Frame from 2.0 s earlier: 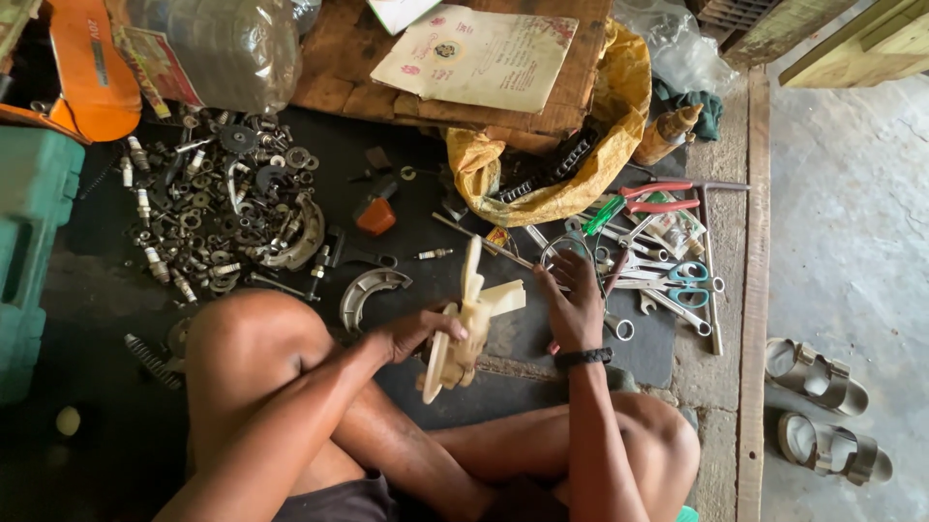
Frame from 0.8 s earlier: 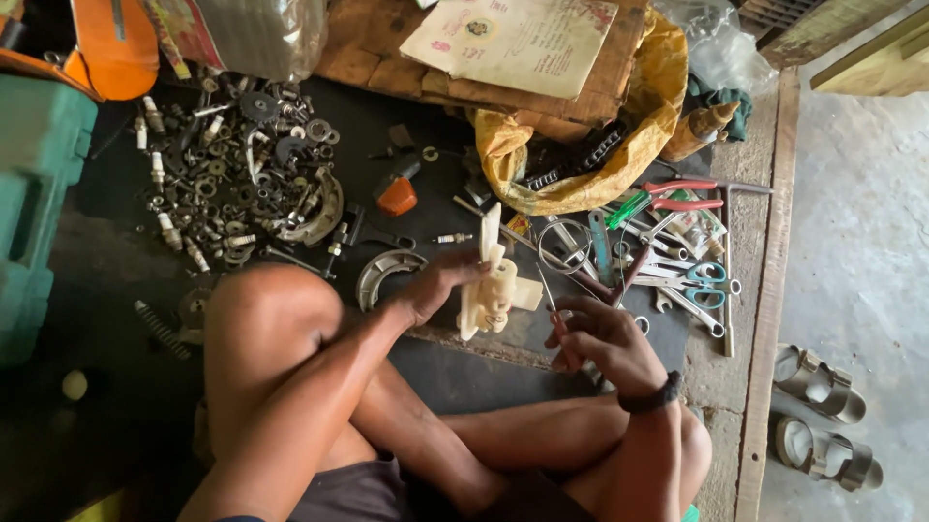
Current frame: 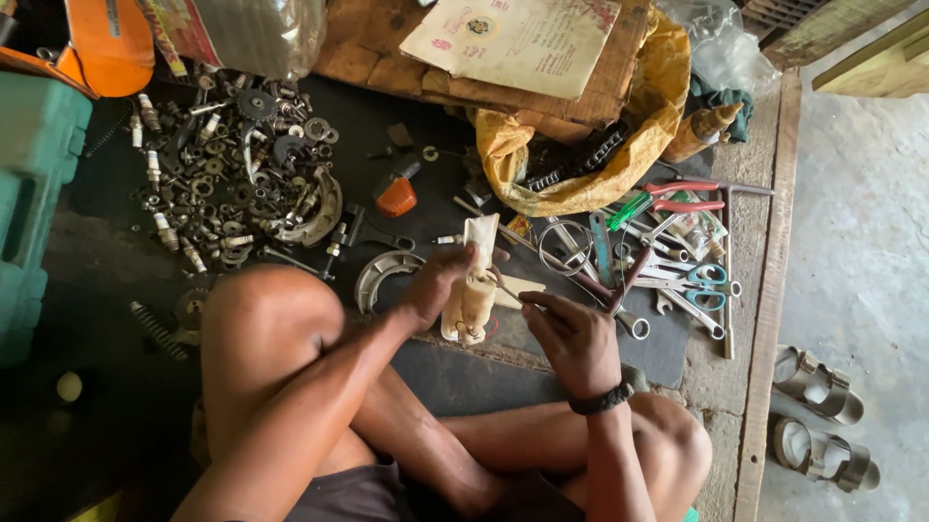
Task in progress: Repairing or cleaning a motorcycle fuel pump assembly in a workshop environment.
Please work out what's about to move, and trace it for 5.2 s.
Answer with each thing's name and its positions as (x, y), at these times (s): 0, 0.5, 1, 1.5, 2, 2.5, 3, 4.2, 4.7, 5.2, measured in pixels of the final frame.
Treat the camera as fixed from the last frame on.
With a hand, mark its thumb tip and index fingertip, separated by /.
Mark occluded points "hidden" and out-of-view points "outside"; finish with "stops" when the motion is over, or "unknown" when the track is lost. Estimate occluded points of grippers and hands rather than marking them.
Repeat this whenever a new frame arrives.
cream plastic fuel pump housing: (476, 291) (488, 280) (493, 279) (502, 288) (503, 287) (511, 287) (513, 292) (495, 290) stops
small red-handled screwdriver: (528, 304) (525, 300) (529, 300) (541, 315) (535, 313) (537, 309) (542, 317) (535, 315) (531, 320) (530, 324)
left hand: (473, 245)/(502, 259) (493, 251)/(510, 265) (490, 250)/(507, 263) (495, 261)/(510, 278) (497, 269)/(506, 276) (508, 270)/(513, 273) (511, 278)/(516, 279) (486, 294)/(494, 268) (507, 321)/(494, 269) (508, 321)/(497, 275)
right hand: (530, 311)/(530, 298) (536, 312)/(536, 294) (540, 308)/(539, 294) (539, 321)/(531, 307) (541, 324)/(521, 302) (542, 321)/(524, 300) (542, 322)/(532, 295) (543, 327)/(530, 307) (541, 330)/(525, 311) (533, 334)/(524, 311)

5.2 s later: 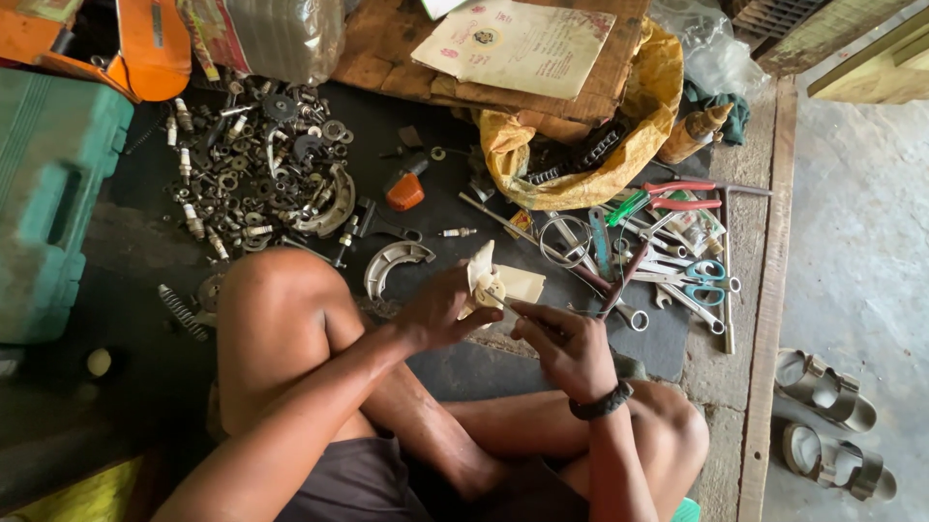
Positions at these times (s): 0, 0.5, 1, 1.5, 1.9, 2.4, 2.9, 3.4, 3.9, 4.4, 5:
cream plastic fuel pump housing: (489, 287) (490, 288) (491, 291) (476, 280) (469, 271) (468, 279) (473, 282) (485, 262) (488, 269) stops
small red-handled screwdriver: (518, 313) (516, 311) (518, 314) (519, 309) (533, 280) (503, 303) (501, 307) (504, 297) (507, 301) stops
left hand: (501, 314)/(493, 272) (501, 319)/(493, 275) (500, 321)/(487, 282) (488, 302)/(483, 274) (470, 280)/(480, 251) (450, 248)/(481, 261) (465, 255)/(489, 265) (476, 245)/(494, 242) (485, 257)/(497, 263) (485, 260)/(487, 256) (475, 260)/(490, 261)
right hand: (524, 324)/(516, 303) (522, 319)/(514, 300) (522, 322)/(513, 306) (532, 322)/(517, 309) (534, 300)/(535, 269) (502, 318)/(498, 294) (500, 320)/(494, 297) (502, 311)/(496, 286) (520, 309)/(509, 287) (508, 309)/(503, 282) (511, 315)/(507, 291)

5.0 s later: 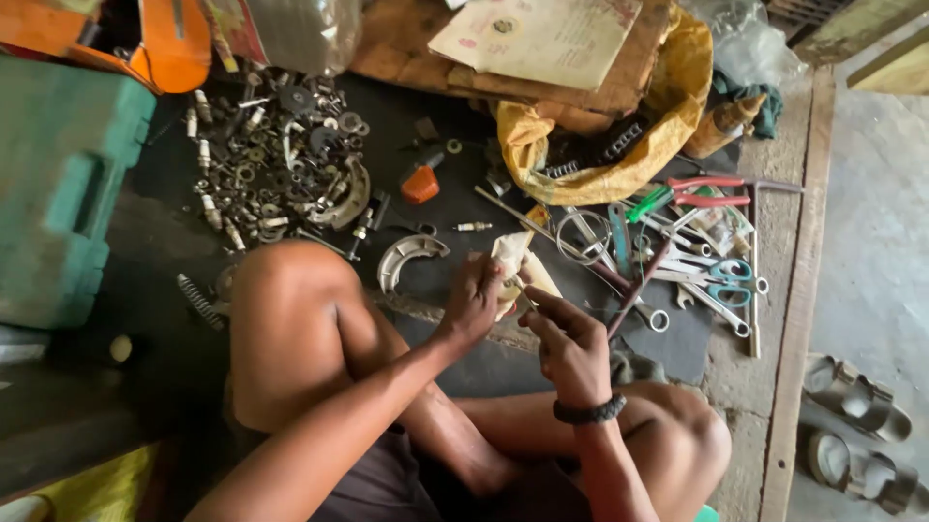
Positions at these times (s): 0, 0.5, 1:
small red-handled screwdriver: (533, 307) (531, 306) (553, 300)
left hand: (498, 262)/(513, 263) (492, 258)/(515, 256) (536, 268)/(528, 272)
right hand: (535, 320)/(531, 294) (538, 317)/(525, 293) (556, 312)/(549, 283)

